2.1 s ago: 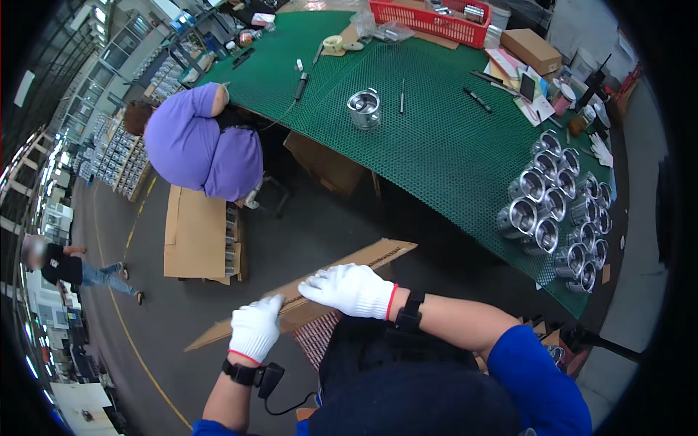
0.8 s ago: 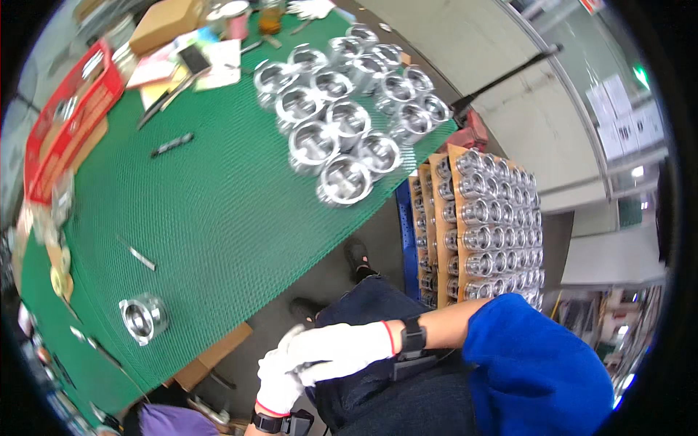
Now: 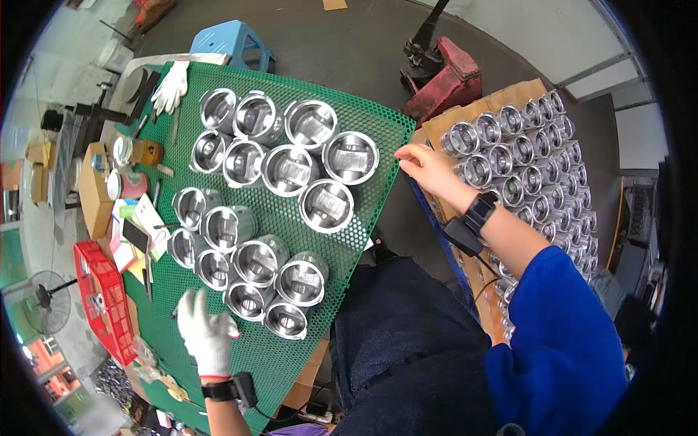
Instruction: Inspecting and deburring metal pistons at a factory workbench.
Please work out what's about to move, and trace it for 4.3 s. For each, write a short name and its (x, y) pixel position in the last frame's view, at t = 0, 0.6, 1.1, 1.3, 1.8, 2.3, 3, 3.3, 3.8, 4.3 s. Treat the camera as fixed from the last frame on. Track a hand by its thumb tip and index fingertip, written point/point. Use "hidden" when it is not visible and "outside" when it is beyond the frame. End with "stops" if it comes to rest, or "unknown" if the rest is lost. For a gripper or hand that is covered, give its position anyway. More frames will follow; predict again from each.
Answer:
bunch of four metal pistons: (320, 166) (314, 167) (326, 191) (307, 243) (244, 386) (243, 362) (236, 364) (232, 366) (225, 368) (225, 368)
green mesh table mat: (234, 305) (234, 305) (234, 305) (234, 305) (210, 307) (208, 304) (206, 306) (201, 302) (200, 310) (199, 308)
white work glove with red cuff: (224, 326) hidden hidden hidden (221, 305) stops
left hand: (217, 315)/(200, 291) (309, 186)/(326, 170) (320, 212)/(336, 203) (306, 276)/(321, 265) (259, 406)/(250, 392) (253, 372)/(243, 364) (263, 186)/(258, 178) (268, 186)/(265, 182) (276, 185)/(270, 175) (275, 187)/(266, 176)
right hand: (398, 171)/(395, 161) (392, 169)/(388, 170) (390, 170)/(391, 168) (387, 166)/(391, 166) (376, 155)/(374, 147) (303, 173)/(304, 170) (286, 218)/(281, 202) (350, 198)/(358, 174) (354, 208)/(356, 185) (359, 191)/(355, 163)

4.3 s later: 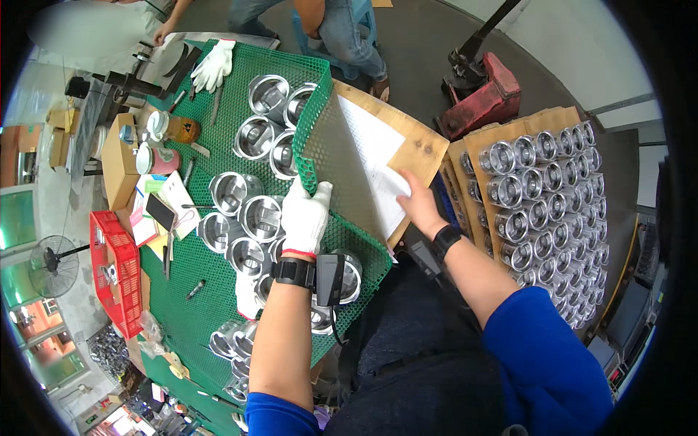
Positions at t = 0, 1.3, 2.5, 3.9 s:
white paper slip: (389, 198) (295, 105) (201, 105) (201, 105)
white work glove with red cuff: (248, 295) (248, 295) (248, 295) (265, 349)
left hand: (324, 185)/(314, 172) (260, 311)/(264, 301) (363, 408)/(364, 406) (252, 387)/(244, 372)
right hand: (399, 197)/(400, 169) (341, 67)/(339, 59) (305, 62)/(301, 58) (276, 385)/(261, 378)

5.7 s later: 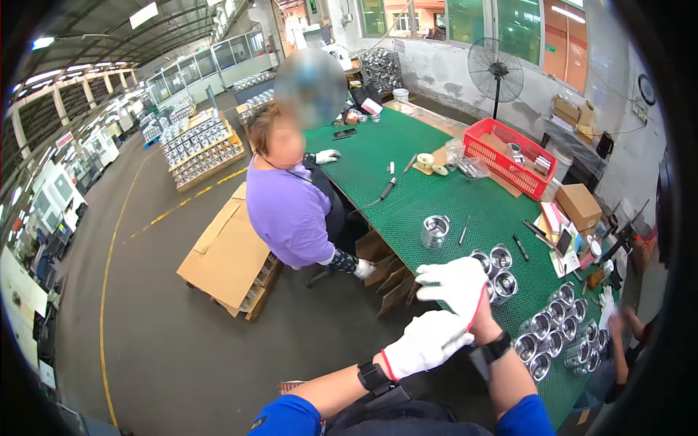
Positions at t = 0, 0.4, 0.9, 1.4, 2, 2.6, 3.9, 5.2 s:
left hand: (467, 339)/(461, 328) (451, 329)/(436, 325) (453, 313)/(447, 312) (481, 277)/(474, 266) (479, 299)/(474, 296) (373, 373)/(359, 369) (380, 350)/(381, 347) (345, 337)/(351, 334)
right hand: (449, 279)/(434, 278) (429, 302)/(420, 303) (422, 301)/(410, 294) (454, 289)/(449, 285) (437, 308)/(435, 306) (530, 368)/(527, 374) (441, 435)/(434, 428) (440, 422)/(438, 417)

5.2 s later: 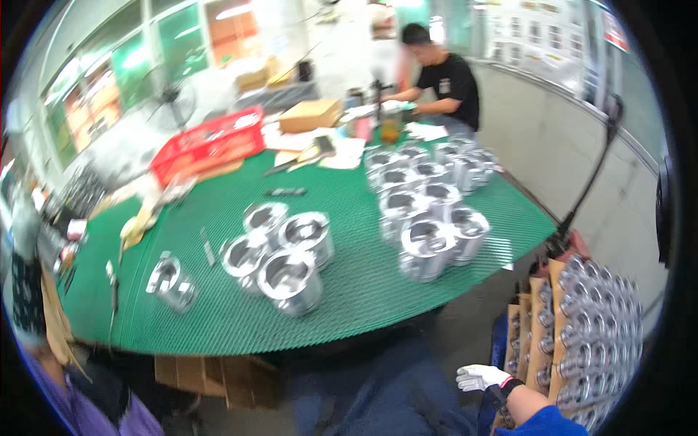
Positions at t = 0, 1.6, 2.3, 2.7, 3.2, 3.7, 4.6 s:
left hand: outside (187, 414)/(188, 407) (189, 280)/(182, 262) (200, 279)/(196, 264) (207, 272)/(202, 265) (208, 268)/(205, 262) (197, 263)/(183, 251)
right hand: (469, 370)/(459, 372) (444, 322)/(434, 334) (403, 278)/(388, 292) (398, 275)/(381, 290) (418, 266)/(393, 275) (363, 279)/(369, 275) (391, 282)/(387, 292)

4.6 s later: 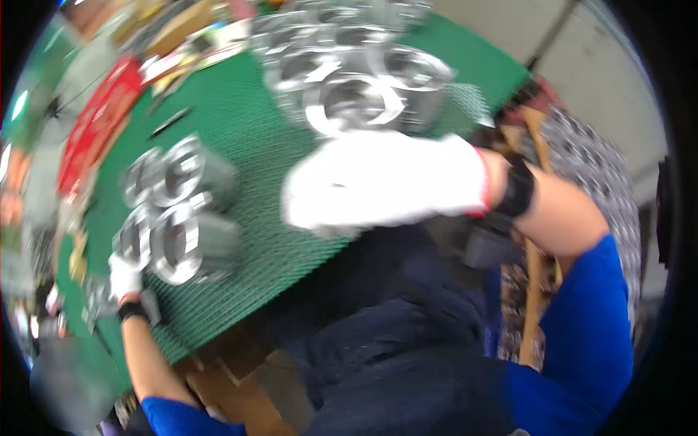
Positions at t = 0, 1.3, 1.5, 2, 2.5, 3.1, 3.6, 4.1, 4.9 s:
thin metal deburring tool: hidden (435, 228) hidden hidden hidden (385, 248) (306, 208) (324, 191) (344, 240)
left hand: (128, 269)/(112, 267) outside (302, 385)/(295, 375) (310, 374)/(307, 375) (315, 364)/(310, 365) (299, 368)/(305, 372) (262, 327)/(272, 327) (233, 367)/(236, 364) (191, 295)/(175, 280)
right hand: (291, 232)/(300, 238) (427, 239)/(421, 244) (456, 274)/(452, 275) (463, 265)/(462, 269) (469, 239)/(470, 243) (413, 228)/(389, 224) (328, 218)/(307, 224) (327, 196)/(300, 199) (348, 242)/(327, 237)

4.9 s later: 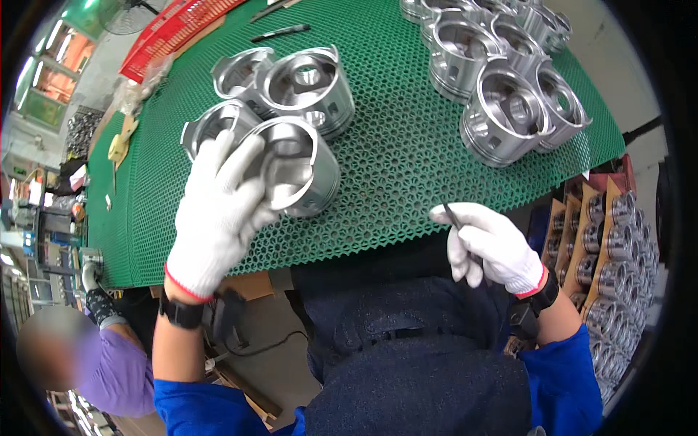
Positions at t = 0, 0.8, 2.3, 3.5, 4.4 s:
silver metal piston: (289, 167) (321, 182) (337, 172) (391, 215) (397, 187)
thin metal deburring tool: (456, 223) (377, 197) (395, 186) (435, 218) hidden
left hand: (267, 212)/(257, 189) (341, 242)/(322, 222) (356, 232)/(352, 215) (373, 215)/(405, 168) (389, 174)/(403, 152)
right hand: (461, 228)/(435, 213) (401, 210)/(381, 190) (417, 200)/(398, 177) (445, 226)/(446, 230) (458, 268)/(478, 258)

